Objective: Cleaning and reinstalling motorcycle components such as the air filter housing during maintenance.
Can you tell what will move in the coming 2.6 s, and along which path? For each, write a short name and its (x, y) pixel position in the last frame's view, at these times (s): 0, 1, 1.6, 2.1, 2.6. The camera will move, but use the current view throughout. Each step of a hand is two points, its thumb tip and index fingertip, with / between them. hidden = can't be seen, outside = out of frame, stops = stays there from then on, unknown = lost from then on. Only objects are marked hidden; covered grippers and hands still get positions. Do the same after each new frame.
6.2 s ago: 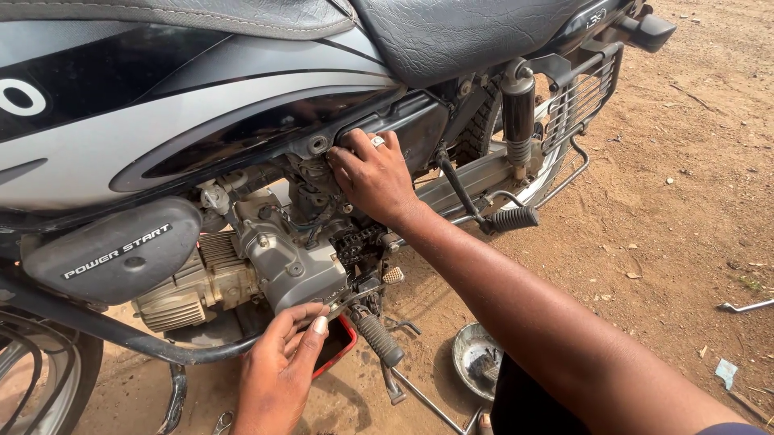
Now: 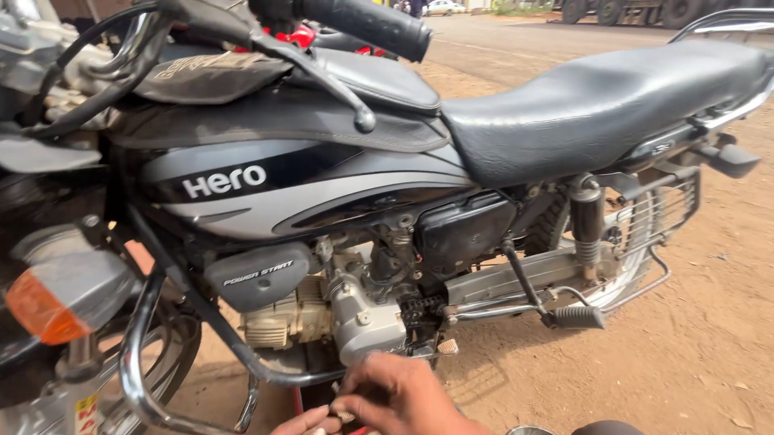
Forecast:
small metal screw: (337, 405) (436, 276) stops
left hand: (320, 424)/(328, 408) (334, 403)/(328, 392) (331, 407)/(320, 398) (331, 409)/(317, 400) (325, 411)/(312, 400)
right hand: (340, 412)/(348, 402) (437, 274)/(439, 273) stops

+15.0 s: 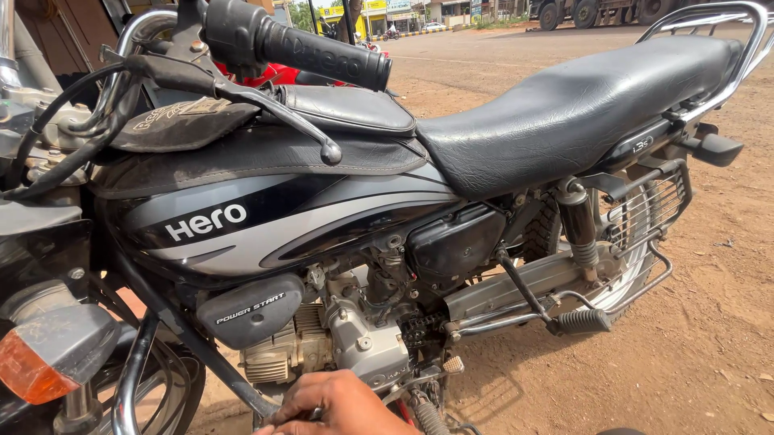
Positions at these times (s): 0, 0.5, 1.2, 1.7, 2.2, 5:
right hand: (285, 433)/(277, 422) (477, 291)/(480, 286) (475, 286)/(478, 287) (476, 282)/(476, 285) stops

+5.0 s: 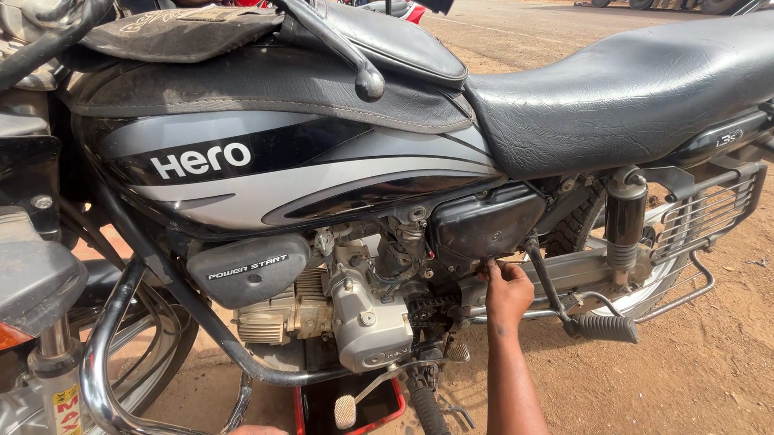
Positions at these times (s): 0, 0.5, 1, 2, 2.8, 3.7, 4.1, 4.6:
right hand: (492, 262)/(491, 264) (494, 263)/(495, 261) (494, 265)/(484, 278) (498, 264)/(493, 271) (494, 260)/(490, 271) (500, 272)/(488, 284) outside outside

